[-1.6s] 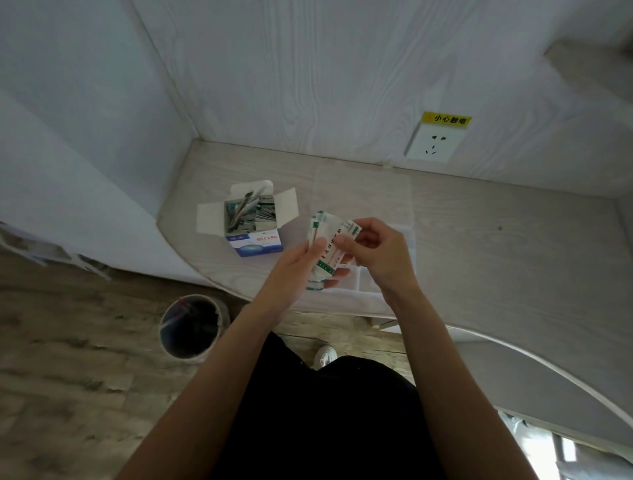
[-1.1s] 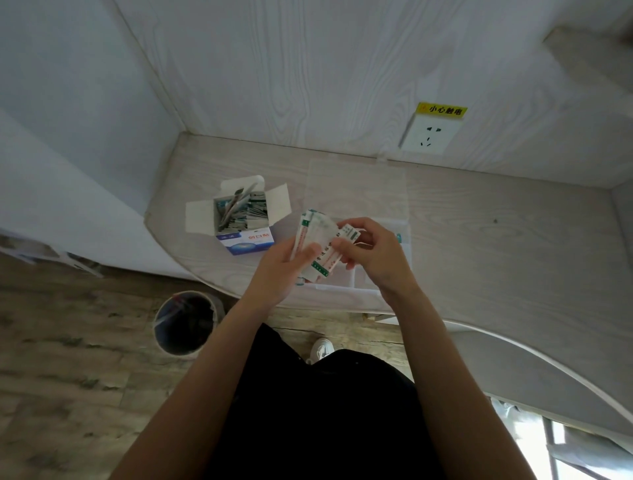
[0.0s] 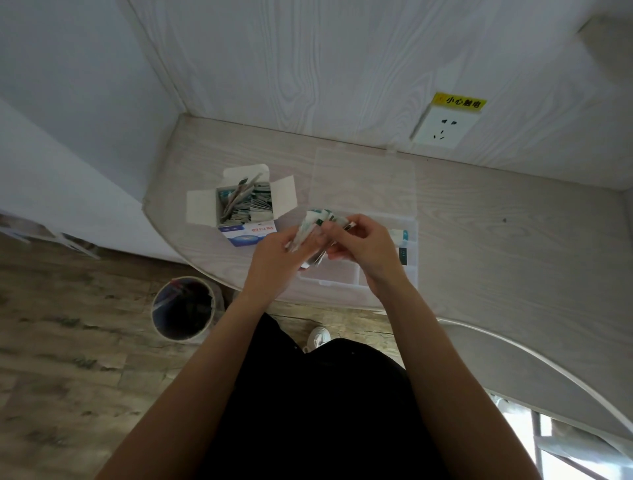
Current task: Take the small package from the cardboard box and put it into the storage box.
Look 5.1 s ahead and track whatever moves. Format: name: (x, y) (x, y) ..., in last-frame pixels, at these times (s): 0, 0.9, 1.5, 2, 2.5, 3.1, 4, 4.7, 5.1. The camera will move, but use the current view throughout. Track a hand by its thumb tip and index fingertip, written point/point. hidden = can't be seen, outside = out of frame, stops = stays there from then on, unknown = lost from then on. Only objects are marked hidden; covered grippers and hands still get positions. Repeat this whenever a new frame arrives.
stack of small bandage packets: (311, 236) (270, 239) (267, 242) (268, 241) (274, 239) (287, 246) (270, 241) (272, 243) (284, 242)
green and white bandage packet: (322, 240) (338, 243) (323, 247) (319, 247) (314, 248) (317, 248) (323, 249) hidden hidden
green and white bandage packet: hidden hidden hidden hidden (285, 242) (294, 248) (346, 224) (322, 247) (331, 250)
left hand: (325, 230)/(319, 247) (274, 237)/(278, 236) (272, 238)/(276, 239) (272, 236)/(277, 239) (277, 236)/(282, 237) (300, 242)/(304, 243) (274, 240)/(279, 236) (275, 240)/(280, 237) (289, 243)/(295, 244)
right hand: (323, 225)/(331, 227) (349, 235)/(346, 231) (332, 235)/(328, 231) (325, 236)/(311, 223) (314, 239)/(304, 230) (307, 230)/(311, 225) (362, 224)/(361, 223) (336, 235)/(325, 229) (326, 235)/(318, 229)

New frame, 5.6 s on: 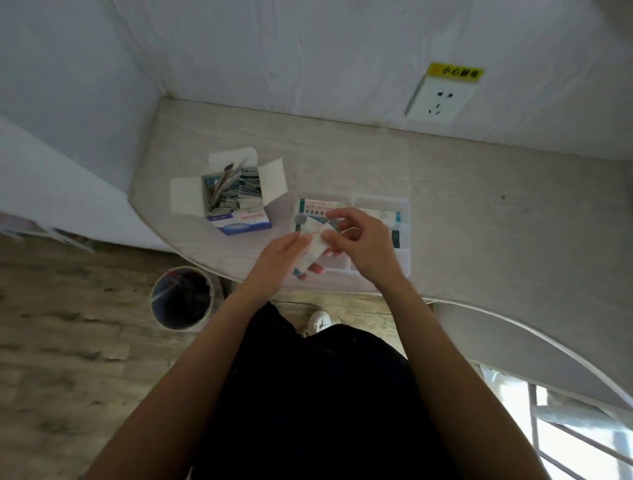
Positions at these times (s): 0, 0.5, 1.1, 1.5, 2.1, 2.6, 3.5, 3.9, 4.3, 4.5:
stack of small bandage packets: (312, 243) (320, 238) (318, 230) (309, 225) (310, 223) (318, 224) (290, 227) (284, 231) (302, 221) (298, 218)
blue and white bandage packet: (315, 248) (322, 246) (343, 242) (387, 207) (367, 214) hidden hidden (386, 216) (386, 216) hidden
green and white bandage packet: hidden hidden hidden hidden hidden hidden (335, 219) (318, 233) (326, 234) (326, 234)
green and white bandage packet: hidden hidden hidden hidden hidden hidden (294, 236) (292, 244) (314, 239) (321, 231)
left hand: (309, 232)/(322, 235) (324, 231)/(330, 232) (321, 223)/(331, 228) (314, 213)/(326, 221) (314, 212)/(327, 220) (323, 214)/(332, 216) (292, 217)/(294, 230) (288, 229)/(281, 222) (306, 222)/(304, 216) (292, 216)/(292, 218)
right hand: (324, 234)/(327, 218) (335, 229)/(337, 208) (358, 227)/(353, 217) (408, 198)/(398, 196) (379, 202)/(373, 198) (361, 197)/(359, 195) (346, 218)/(350, 202) (318, 222)/(315, 220) (327, 219)/(323, 214) (337, 217)/(340, 217)

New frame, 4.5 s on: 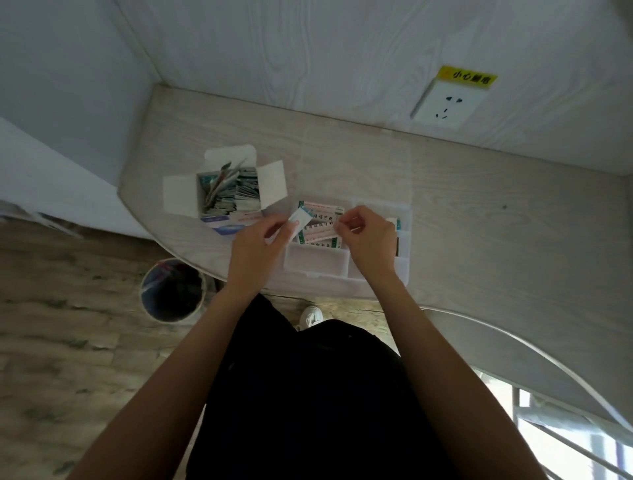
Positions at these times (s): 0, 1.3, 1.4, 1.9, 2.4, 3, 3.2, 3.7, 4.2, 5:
bunch of white bandage packets: hidden hidden hidden hidden hidden hidden hidden (219, 187) (211, 189) (225, 155)
left hand: (291, 220)/(291, 222) (347, 213)/(350, 199) (334, 215)/(338, 202) (319, 223)/(323, 213) (304, 242)/(308, 235) (224, 224)/(195, 166) (224, 218)/(198, 169) (225, 215)/(202, 165) (224, 218)/(204, 169) (224, 164)/(226, 152)
right hand: (337, 222)/(340, 222) (391, 208)/(393, 209) (395, 210)/(390, 213) (375, 220)/(368, 218) (333, 231)/(329, 227) (241, 183)/(232, 141) (244, 172)/(228, 148) (234, 182)/(222, 174) (203, 168)/(206, 167) (225, 146)/(224, 149)

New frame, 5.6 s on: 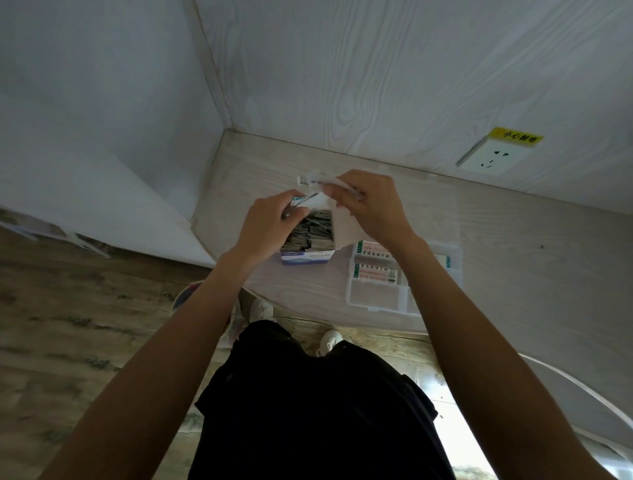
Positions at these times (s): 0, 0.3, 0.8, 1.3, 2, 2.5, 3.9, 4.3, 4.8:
bunch of white bandage packets: (302, 201) (296, 184) (322, 191) (341, 212) (350, 277) (334, 284) (333, 288) (334, 286) (338, 284)
green and white bandage packet: (326, 184) (357, 169) (350, 185) (402, 207) (407, 254) (370, 267) (368, 270) stops
green and white bandage packet: hidden hidden (327, 184) (354, 216) (359, 288) (344, 293) (343, 296) (345, 296) (349, 293)
left hand: (306, 207)/(303, 194) (298, 188)/(303, 185) (329, 183)/(335, 177) (355, 203)/(355, 199) (362, 275)/(359, 270) (343, 280)/(340, 279) (343, 285)/(340, 282) (343, 283)/(342, 282) (348, 280)/(347, 278)
right hand: (327, 183)/(325, 187) (357, 174)/(347, 182) (345, 192)/(342, 216) (394, 215)/(395, 207) (407, 255)/(413, 234) (378, 263)/(366, 247) (372, 270)/(365, 254) (391, 260)/(388, 256) (386, 264)/(386, 259)

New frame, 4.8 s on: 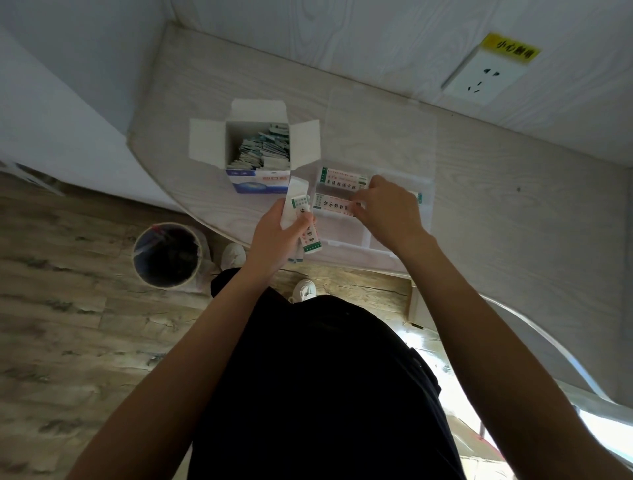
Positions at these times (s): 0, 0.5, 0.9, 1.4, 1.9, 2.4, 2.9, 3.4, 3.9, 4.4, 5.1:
bunch of white bandage packets: (296, 213) (321, 216) (315, 214) (297, 214) (304, 217) (304, 214) (312, 210) (333, 216) (312, 231) (286, 226) (327, 221)
green and white bandage packet: (307, 224) (329, 233) (333, 216) (337, 204) (343, 206) (350, 207) (357, 209) hidden hidden hidden hidden
blue and white bandage packet: hidden hidden hidden (309, 202) (328, 205) (342, 191) (412, 189) (393, 192) (410, 194) stops
green and white bandage packet: hidden hidden hidden hidden hidden hidden (331, 203) (355, 214) (351, 212) (334, 206) (328, 202)
left hand: (307, 209)/(306, 207) (337, 217)/(337, 205) (316, 212)/(327, 203) (297, 210)/(294, 201) (314, 210)/(313, 200) (319, 200)/(316, 193) (329, 206)/(323, 201) (351, 221)/(340, 202) (322, 208)/(333, 203) (296, 208)/(304, 202) (349, 217)/(336, 197)
right hand: (351, 195)/(353, 192) (329, 212)/(339, 196) (343, 198)/(340, 187) (352, 200)/(354, 195) (344, 187)/(338, 193) (352, 204)/(358, 193) (438, 183)/(430, 177) (410, 180)/(409, 180) (356, 209)/(355, 199) (343, 201)/(347, 201) (340, 204)/(342, 206)

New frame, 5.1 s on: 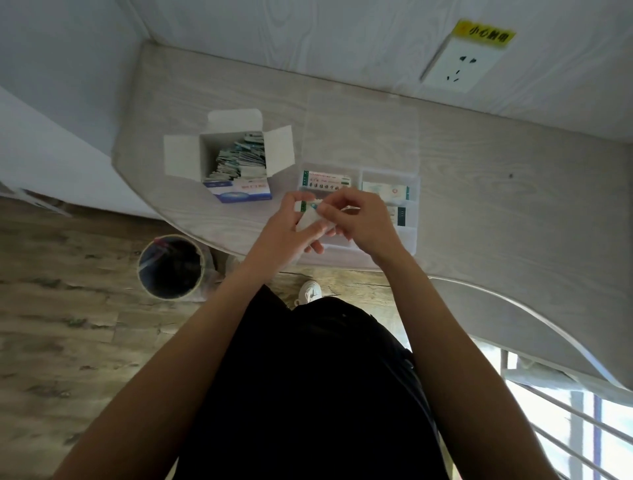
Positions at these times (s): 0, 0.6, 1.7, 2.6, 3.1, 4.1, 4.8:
bunch of white bandage packets: (309, 225) (322, 212) (318, 216) (323, 206) (323, 209) (332, 213) (334, 211)
blue and white bandage packet: hidden hidden (345, 223) (399, 212) (380, 183) hidden hidden
left hand: (329, 219)/(316, 200) (323, 213)/(322, 204) (320, 222)/(324, 220) (325, 210)/(326, 207) (324, 213)/(327, 207) (333, 216)/(336, 211) (328, 213)/(339, 208)
right hand: (320, 207)/(323, 208) (335, 202)/(338, 199) (342, 195)/(338, 190) (405, 182)/(411, 177) (394, 164)/(394, 165) (344, 188)/(343, 186) (371, 182)/(367, 177)

